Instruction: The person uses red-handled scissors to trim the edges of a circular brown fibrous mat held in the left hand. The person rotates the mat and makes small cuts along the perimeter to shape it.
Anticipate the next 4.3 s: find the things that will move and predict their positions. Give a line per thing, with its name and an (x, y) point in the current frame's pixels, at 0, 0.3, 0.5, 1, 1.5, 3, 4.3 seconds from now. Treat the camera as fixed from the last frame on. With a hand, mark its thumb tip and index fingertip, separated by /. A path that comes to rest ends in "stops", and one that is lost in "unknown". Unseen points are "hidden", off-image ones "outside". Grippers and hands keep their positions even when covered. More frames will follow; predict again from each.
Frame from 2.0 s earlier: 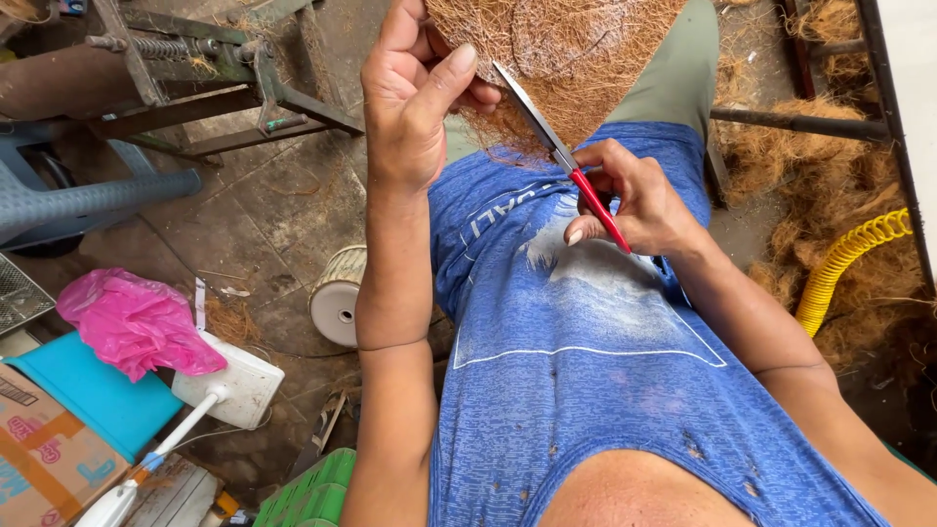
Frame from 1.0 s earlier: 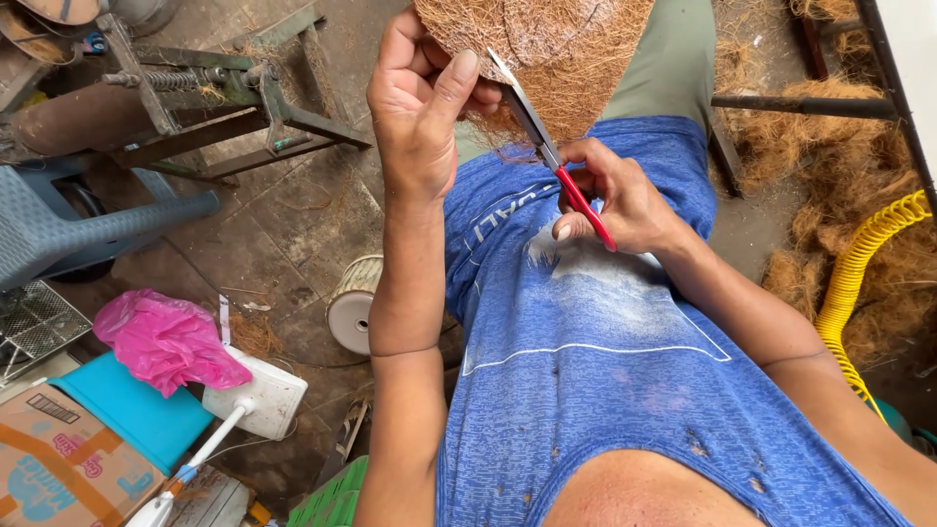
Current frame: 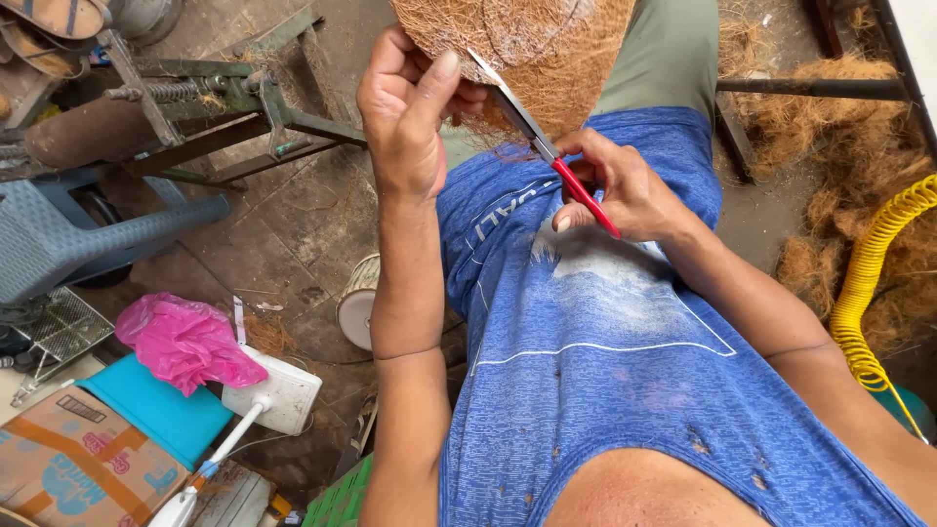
red-handled scissors: (545, 148) (554, 170) (554, 186) (544, 192) (546, 187) stops
brown fibrous mat: (521, 50) (515, 85) (502, 118) (482, 152) (487, 150) (493, 145) (490, 137)
left hand: (454, 57)/(444, 42) (447, 94)/(440, 86) (452, 136)/(448, 129) (450, 171)/(445, 165) (452, 165)/(448, 162) (459, 162)/(455, 153) (449, 154)/(445, 150)
right hand: (556, 227)/(551, 165) (572, 242)/(564, 183) (580, 248)/(569, 204) (572, 244)/(556, 203) (575, 239)/(559, 197) (583, 235)/(565, 197) (574, 233)/(560, 190)

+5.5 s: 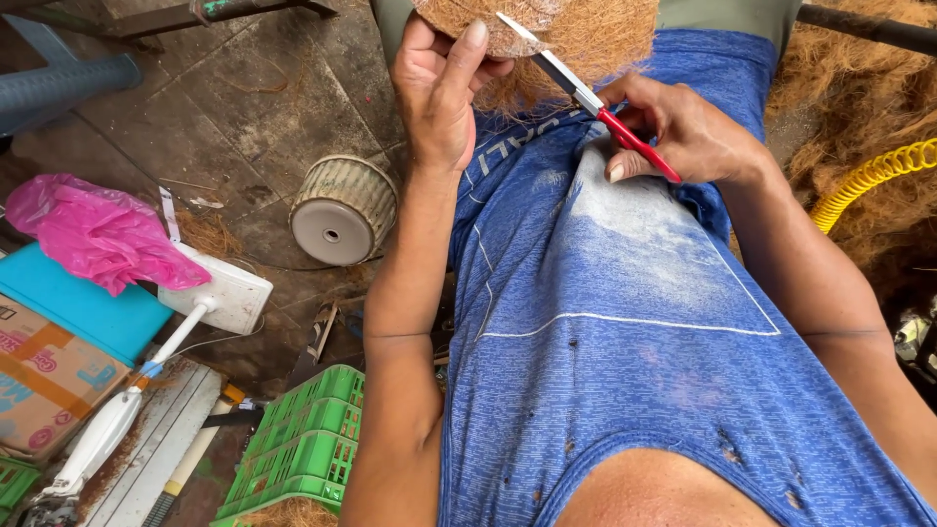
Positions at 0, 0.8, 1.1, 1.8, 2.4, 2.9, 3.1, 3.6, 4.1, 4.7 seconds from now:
red-handled scissors: (589, 100) (595, 99) (594, 101) (605, 105) (591, 101) (592, 94) (590, 91) (591, 86) stops
brown fibrous mat: (545, 32) (549, 31) (560, 24) (572, 28) (576, 27) (583, 18) (580, 17) (586, 18) (591, 18) (598, 22)
left hand: (479, 32)/(471, 14) (469, 16)/outside (464, 6)/outside (480, 11)/outside (487, 10)/outside (495, 9)/outside (496, 7)/outside (507, 5)/outside (520, 8)/(516, 5) (522, 11)/(520, 9)
right hand: (608, 176)/(593, 120) (609, 180)/(608, 114) (611, 180)/(600, 122) (624, 182)/(608, 129) (603, 182)/(597, 123) (598, 178)/(597, 113) (595, 173)/(596, 109) (592, 168)/(597, 104) stops

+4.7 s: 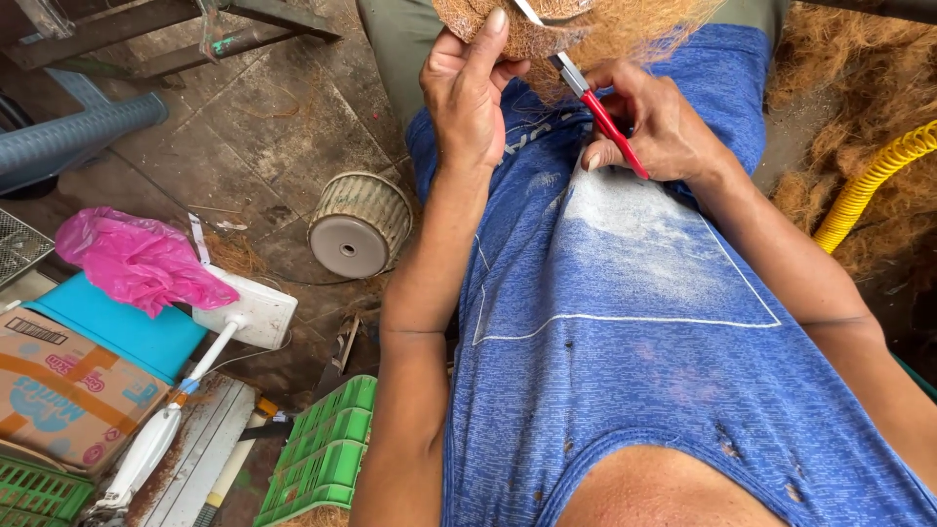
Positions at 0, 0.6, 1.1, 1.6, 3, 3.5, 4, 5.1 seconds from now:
brown fibrous mat: (574, 26) (579, 29) (565, 37) (576, 37) (586, 42) (589, 42) (590, 42) (579, 43)
left hand: (498, 23)/(498, 20) (508, 29)/(506, 29) (483, 16)/(483, 23) (491, 19)/(486, 36) (502, 39)/(498, 72) (505, 43)/(489, 80) (507, 44)/(492, 83) (504, 47)/(484, 85)
right hand: (582, 166)/(583, 100) (584, 165)/(584, 96) (581, 168)/(582, 106) (579, 166)/(580, 106) (584, 166)/(595, 118) (588, 170)/(580, 109) (589, 170)/(579, 110) (593, 171)/(586, 108)

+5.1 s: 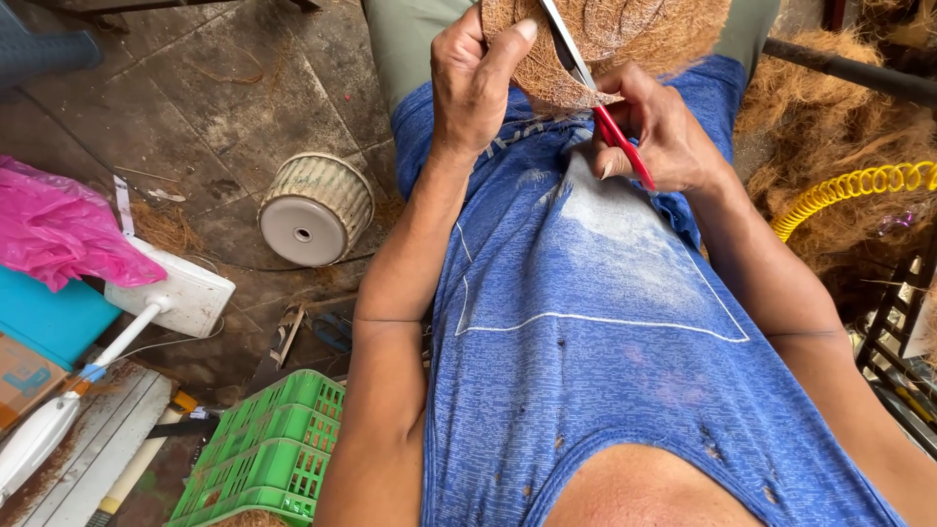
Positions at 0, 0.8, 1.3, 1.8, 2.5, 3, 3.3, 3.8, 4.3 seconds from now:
brown fibrous mat: (603, 38) (592, 29) (595, 24) (595, 25) (591, 29) (578, 24) (588, 29) (591, 29) (600, 29)
left hand: (529, 29)/(501, 67) outside/(524, 16) (537, 7)/(499, 32) (539, 6)/(508, 34) (537, 12)/(490, 38) outside/(526, 19) outside/(475, 40) (520, 2)/(488, 41) (525, 9)/(474, 39)
right hand: (595, 170)/(591, 108) (615, 187)/(613, 129) (623, 188)/(614, 131) (621, 184)/(611, 131) (615, 186)/(618, 130) (616, 187)/(620, 127) (630, 187)/(617, 135) (625, 189)/(623, 136) (635, 188)/(625, 133)

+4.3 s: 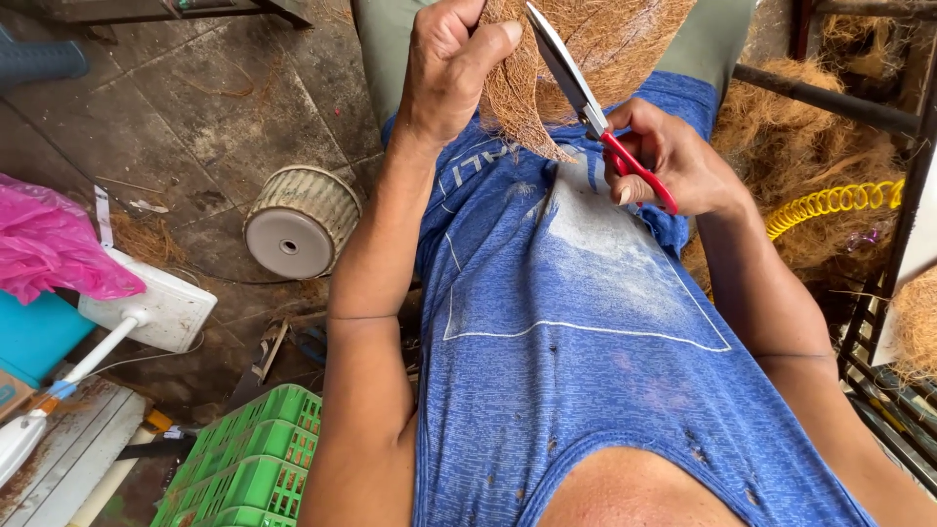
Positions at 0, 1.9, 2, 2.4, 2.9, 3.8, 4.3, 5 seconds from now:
red-handled scissors: (594, 119) hidden outside outside (736, 17) (734, 160) (746, 139) (732, 132)
brown fibrous mat: (586, 50) outside outside outside (592, 42) (651, 54) (642, 59) (640, 59)
left hand: (516, 30)/(467, 56) outside outside outside (623, 33)/(609, 1) (722, 20)/(718, 25) (710, 15)/(709, 34) (709, 22)/(699, 18)

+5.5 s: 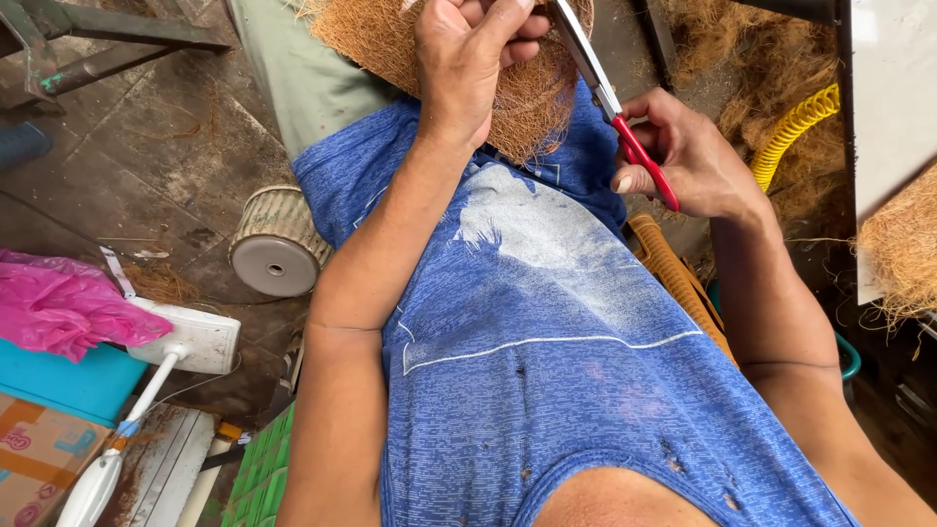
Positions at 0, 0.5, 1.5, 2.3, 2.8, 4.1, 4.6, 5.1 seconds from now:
red-handled scissors: (608, 102) (607, 100) (615, 96) (617, 87) (625, 88) (638, 83) stops
brown fibrous mat: (471, 59) (475, 60) (475, 61) (475, 61) (476, 60) (480, 64) (495, 64) (499, 65)
left hand: outside outside outside outside outside (544, 8)/outside (552, 11)/(548, 12) (554, 17)/(547, 19)
right hand: (617, 190)/(619, 134) (616, 185)/(617, 130) (622, 185)/(630, 125) (620, 176)/(632, 112) (626, 176)/(641, 112) (646, 171)/(655, 105) (639, 182)/(645, 118) (643, 179)/(651, 108)

